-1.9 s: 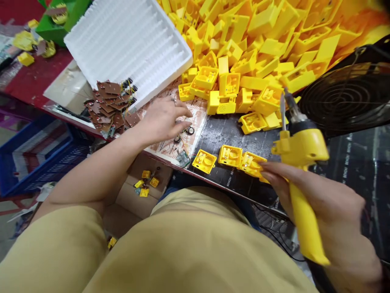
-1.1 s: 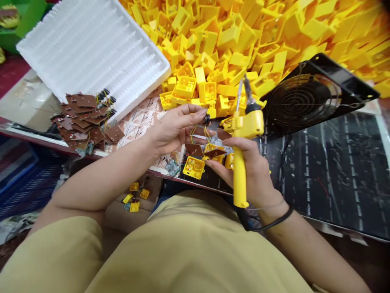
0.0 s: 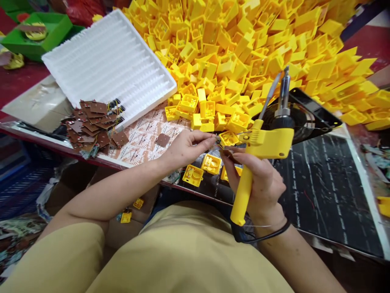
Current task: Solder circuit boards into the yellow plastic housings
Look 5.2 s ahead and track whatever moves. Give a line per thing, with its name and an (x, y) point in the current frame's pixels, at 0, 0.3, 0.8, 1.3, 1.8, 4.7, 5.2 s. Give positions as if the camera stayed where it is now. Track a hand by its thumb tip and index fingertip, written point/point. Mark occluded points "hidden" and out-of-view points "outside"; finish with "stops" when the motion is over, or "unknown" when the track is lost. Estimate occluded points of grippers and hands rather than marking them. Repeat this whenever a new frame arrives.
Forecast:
yellow soldering gun: (262, 151) (258, 157) (243, 155) (285, 199) (250, 194) hidden (258, 203)
left hand: (221, 141)/(220, 145) (237, 146)/(228, 150) (200, 155)/(201, 157) (200, 161)/(200, 162) (201, 160)/(200, 162) (201, 164)/(197, 168) (203, 164)/(197, 168)
right hand: (224, 160)/(232, 154) (222, 168)/(231, 165) (218, 172)/(224, 162) (289, 208)/(304, 180) (245, 203)/(259, 202) unknown

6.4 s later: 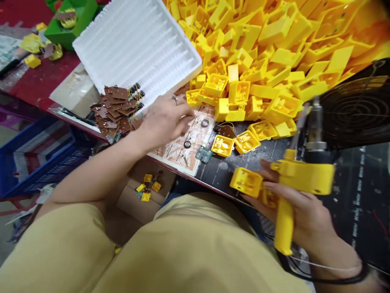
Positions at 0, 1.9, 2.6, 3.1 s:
yellow soldering gun: hidden (289, 205) (297, 201) (291, 198)
left hand: (196, 119)/(195, 118) (212, 155)/(210, 158) (215, 155)/(209, 158) (215, 159)/(213, 161)

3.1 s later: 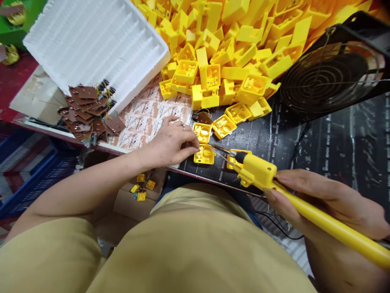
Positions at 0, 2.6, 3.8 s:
yellow soldering gun: (261, 174) (253, 152) (304, 132)
yellow plastic housing: (238, 159) (223, 162) hidden
left hand: (195, 149)/(193, 152) (132, 104)/(123, 105) (237, 151)/(239, 135)
right hand: (263, 194)/(278, 188) (220, 168)/(227, 148) (240, 161)/(267, 152)

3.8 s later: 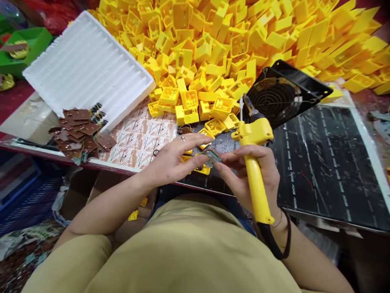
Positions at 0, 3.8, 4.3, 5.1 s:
yellow soldering gun: (253, 140) (250, 187) (235, 153) (217, 113)
yellow plastic housing: (214, 127) (214, 127) (208, 137) hidden
left hand: (210, 157)/(213, 145) (193, 157)/(191, 158) (205, 166)/(207, 145) (192, 125)/(199, 109)
right hand: (216, 166)/(233, 157) (261, 203)/(264, 200) unknown

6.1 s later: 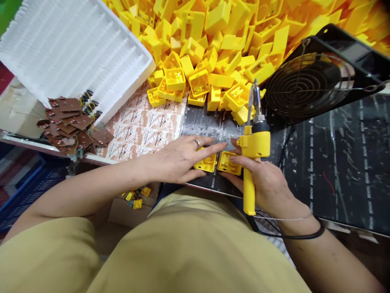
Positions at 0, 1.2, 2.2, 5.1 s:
yellow soldering gun: (254, 150) (241, 149) (245, 153) (245, 189)
left hand: (202, 169)/(216, 143) (144, 118)/(136, 120) (182, 131)/(177, 143) (179, 158)/(180, 158)
right hand: (226, 172)/(229, 160) (213, 169)/(215, 158) (185, 175)/(199, 167) (253, 204)/(255, 203)

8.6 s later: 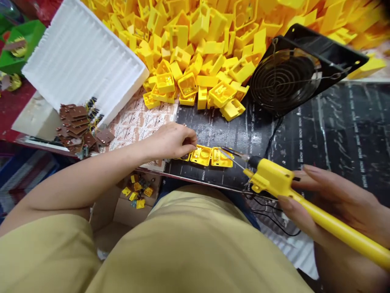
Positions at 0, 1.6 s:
yellow soldering gun: (275, 181) (254, 148)
left hand: (190, 147)/(191, 149) (195, 141)/(197, 139)
right hand: (268, 194)/(285, 173) (227, 169)/(228, 160)

